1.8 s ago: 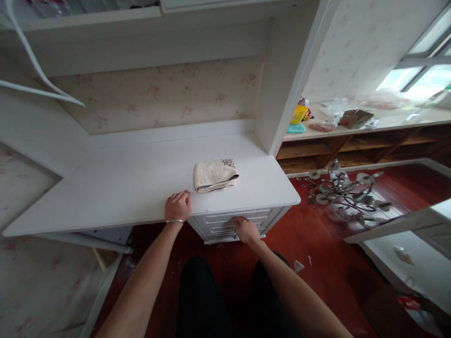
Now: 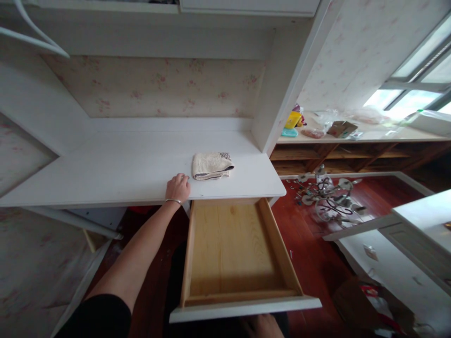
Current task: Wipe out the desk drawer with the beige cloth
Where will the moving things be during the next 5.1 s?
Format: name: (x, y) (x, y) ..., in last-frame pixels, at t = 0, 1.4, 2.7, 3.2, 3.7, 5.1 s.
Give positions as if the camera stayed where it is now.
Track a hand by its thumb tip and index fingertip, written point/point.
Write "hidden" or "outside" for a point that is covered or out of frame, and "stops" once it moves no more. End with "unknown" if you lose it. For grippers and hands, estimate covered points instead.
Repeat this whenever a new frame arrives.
beige cloth with dark pattern: (212, 165) (209, 189) (217, 222) (219, 262) (252, 260) (220, 261)
left hand: (187, 182)/(189, 178) (206, 201)/(216, 185) (223, 232)/(227, 225) (215, 287)/(234, 272) (255, 283)/(269, 275) (217, 286)/(232, 274)

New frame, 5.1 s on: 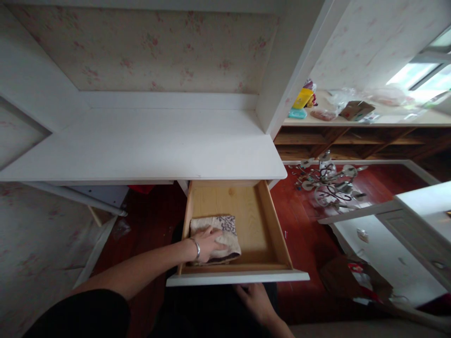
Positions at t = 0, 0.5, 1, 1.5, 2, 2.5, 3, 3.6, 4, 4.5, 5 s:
beige cloth with dark pattern: (216, 238) (247, 237) (246, 207) (219, 199) (215, 235) (238, 240) (248, 215) (213, 199) (218, 237) (224, 219) (216, 206)
left hand: (212, 258)/(227, 249) (246, 260)/(261, 250) (256, 226)/(261, 212) (223, 214)/(231, 202) (209, 258)/(227, 241) (237, 259)/(250, 253) (256, 229)/(263, 221) (216, 211)/(225, 202) (213, 264)/(230, 243) (220, 236)/(234, 226) (219, 216)/(223, 202)
right hand: (234, 282)/(233, 296) (233, 281)/(233, 296) (234, 281)/(236, 298) (234, 282)/(238, 302) (234, 282)/(234, 299) (233, 281)/(235, 298) (235, 282)/(235, 298) (235, 281)/(235, 296) (235, 282)/(239, 300) stops

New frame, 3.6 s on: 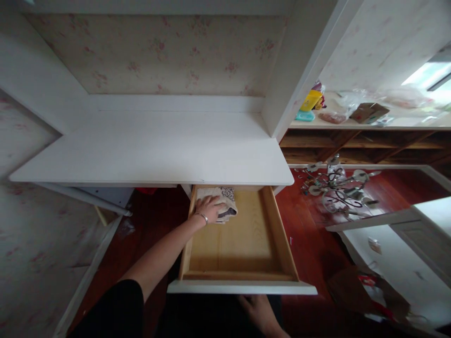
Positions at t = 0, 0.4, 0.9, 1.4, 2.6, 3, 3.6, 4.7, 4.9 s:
beige cloth with dark pattern: (216, 204) (221, 243) (228, 225) (219, 211) (250, 201) (268, 226) (223, 255) (218, 217) (218, 229)
left hand: (219, 216)/(228, 207) (215, 272)/(233, 250) (223, 242)/(238, 233) (222, 221)/(227, 207) (256, 205)/(253, 197) (264, 246)/(270, 236) (213, 260)/(219, 262) (214, 221)/(214, 205) (216, 222)/(215, 225)

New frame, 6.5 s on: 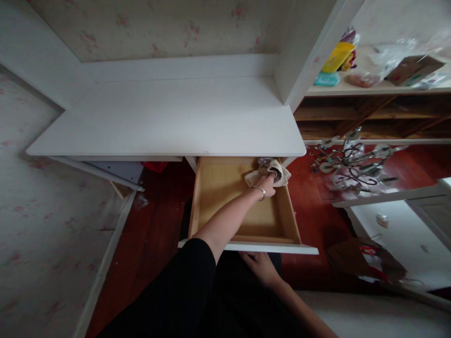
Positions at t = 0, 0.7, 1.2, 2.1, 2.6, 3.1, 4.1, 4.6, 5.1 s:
beige cloth with dark pattern: (269, 175) (268, 230) (244, 212) (203, 183) (204, 168) (195, 233) (312, 210) (280, 175) (319, 248)
left hand: (272, 193)/(277, 181) (254, 238)/(268, 240) unknown
right hand: (240, 251)/(236, 258) (239, 252)/(238, 260) (239, 251)/(239, 265) (240, 254)/(237, 263) (239, 254)/(238, 265) (240, 253)/(242, 268) (241, 252)/(242, 266) (241, 252)/(241, 266) (244, 244)/(245, 251)

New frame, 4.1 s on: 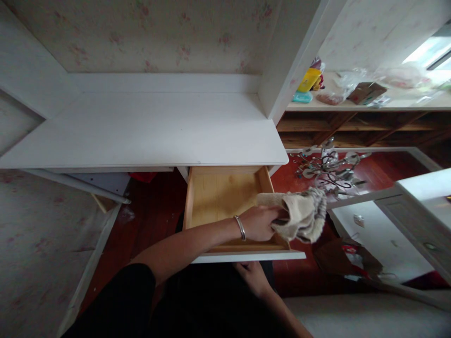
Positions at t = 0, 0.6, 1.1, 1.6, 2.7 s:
beige cloth with dark pattern: (296, 214) (267, 182) (304, 249) (224, 247) (178, 229)
white-fronted wooden desk drawer: (233, 215) (233, 215) (233, 215) (233, 209) (226, 178)
left hand: (276, 227)/(291, 220) (262, 183)/(269, 183) (291, 258)/(311, 251) (220, 261)/(229, 256) (177, 227)/(171, 219)
right hand: (234, 260)/(236, 275) (234, 260)/(235, 275) (237, 252)/(238, 259) (230, 247)/(229, 249) (221, 180)/(221, 176)

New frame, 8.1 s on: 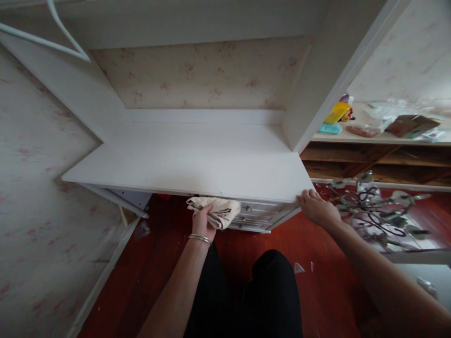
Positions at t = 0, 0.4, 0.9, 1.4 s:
beige cloth with dark pattern: (215, 211) (178, 157) (216, 162) (214, 161)
left hand: (213, 205)/(210, 198) (198, 177)/(196, 171) (215, 172)/(222, 162) (180, 172)/(179, 167)

